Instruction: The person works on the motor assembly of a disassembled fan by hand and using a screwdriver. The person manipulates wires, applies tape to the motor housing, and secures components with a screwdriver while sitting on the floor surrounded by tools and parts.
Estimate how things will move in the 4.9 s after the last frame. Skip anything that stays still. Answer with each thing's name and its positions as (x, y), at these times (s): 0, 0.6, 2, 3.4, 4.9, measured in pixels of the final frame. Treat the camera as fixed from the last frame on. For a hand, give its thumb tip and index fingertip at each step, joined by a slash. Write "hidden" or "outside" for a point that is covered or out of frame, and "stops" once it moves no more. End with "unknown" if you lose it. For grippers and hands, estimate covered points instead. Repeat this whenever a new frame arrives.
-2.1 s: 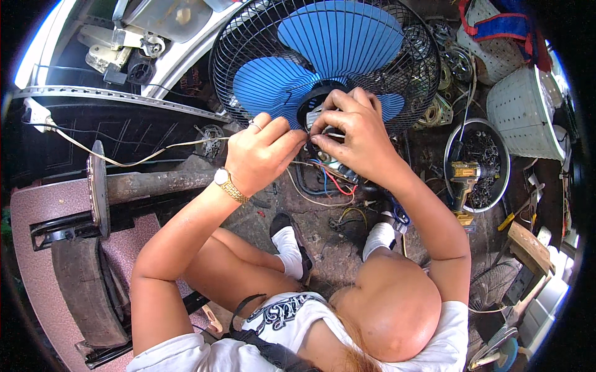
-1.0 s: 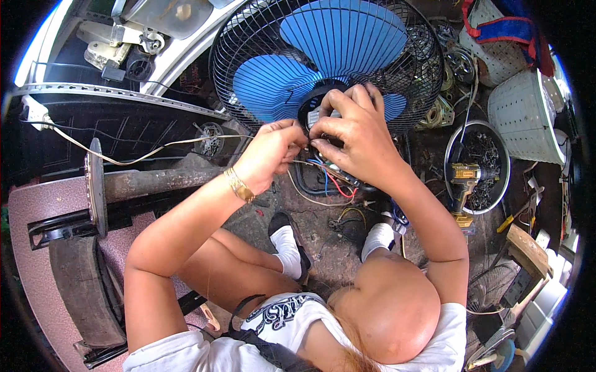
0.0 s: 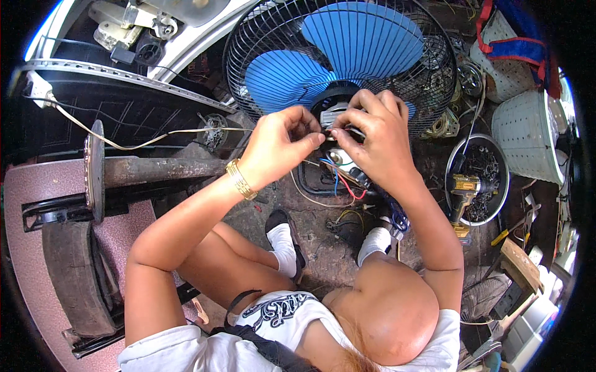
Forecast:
left hand: (316, 138)/(316, 133) (324, 129)/(325, 124) (334, 138)/(332, 129) (333, 136)/(329, 127) (299, 143)/(292, 132)
right hand: (339, 134)/(344, 130) (340, 131)/(346, 126) (345, 135)/(345, 127) (343, 123)/(348, 118) (375, 145)/(375, 120)

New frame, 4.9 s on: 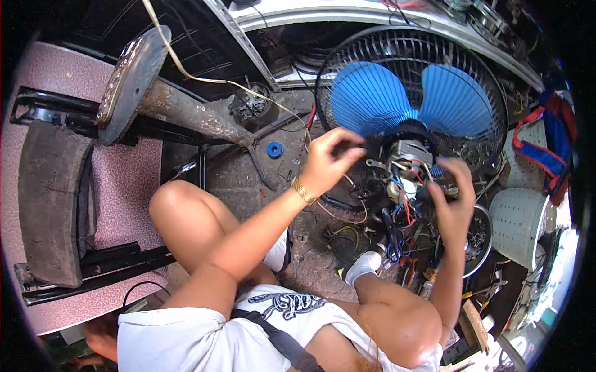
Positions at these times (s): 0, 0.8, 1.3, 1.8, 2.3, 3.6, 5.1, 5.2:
red-handled soldering iron: (310, 116) (319, 105) (308, 117) (304, 182) (434, 204) (478, 214) (459, 214) (459, 214)
blue spool of solder wire: (275, 149) (285, 150) (282, 181) (308, 212) hidden hidden hidden hidden
left hand: (358, 152)/(355, 139) (283, 153)/(274, 141) (281, 169)/(286, 168) (318, 196)/(322, 198) (386, 206)/(388, 203) (391, 161)/(391, 153) unknown
right hand: (430, 186)/(440, 167) (296, 127)/(305, 116) (298, 132)/(304, 129) (305, 195)/(319, 190) (396, 203)/(402, 203) (483, 235)/(491, 219) (465, 228)/(473, 217) (466, 229)/(473, 217)

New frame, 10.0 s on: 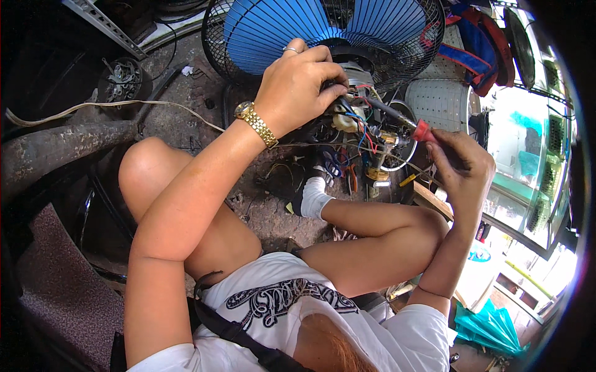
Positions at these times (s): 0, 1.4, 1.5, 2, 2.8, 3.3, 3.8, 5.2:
red-handled soldering iron: (418, 130) (437, 84) (439, 87) (401, 74) (404, 71) (427, 74) (459, 103) (411, 59)
blue spool of solder wire: hidden (327, 82) (321, 78) (323, 79) (332, 82) (316, 76) (309, 82) (315, 88)
left hand: (340, 89)/(338, 81) (344, 85)/(339, 73) (339, 81)/(333, 70) (340, 88)/(333, 75) (344, 84)/(343, 75) (336, 79)/(333, 68) (329, 83)/(326, 77) (333, 89)/(325, 85)
right hand: (433, 145)/(438, 133) (397, 91)/(407, 95) (397, 91)/(409, 98) (367, 94)/(377, 85) (369, 87)/(384, 86) (399, 88)/(408, 76) (469, 124)/(472, 108) (444, 67)/(435, 51)

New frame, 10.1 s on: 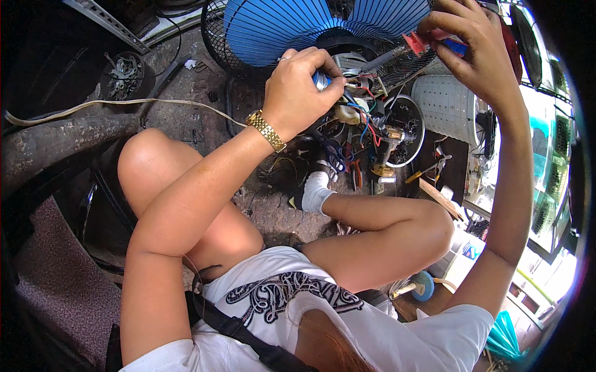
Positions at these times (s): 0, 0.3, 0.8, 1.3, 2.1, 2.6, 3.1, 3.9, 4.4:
red-handled soldering iron: (413, 45) (413, 44) (425, 72) (206, 152) (199, 51) (193, 34) stops
blue spool of solder wire: (321, 80) (319, 80) (241, 65) (116, 134) (161, 145) (184, 150) hidden hidden (160, 135)
left hand: (338, 81)/(329, 76) (337, 80)/(327, 76) (266, 69)/(259, 62) (125, 145)/(125, 140) (182, 164)/(177, 154) (182, 165)/(184, 143) (192, 135)/(188, 121) (145, 189)/(161, 187) unknown
right hand: (448, 55)/(439, 39) (449, 54)/(440, 39) (455, 89)/(447, 67) (221, 162)/(218, 146) (201, 66)/(206, 54) (195, 56)/(195, 43) (204, 111)/(202, 100) (135, 31)/(144, 31) unknown

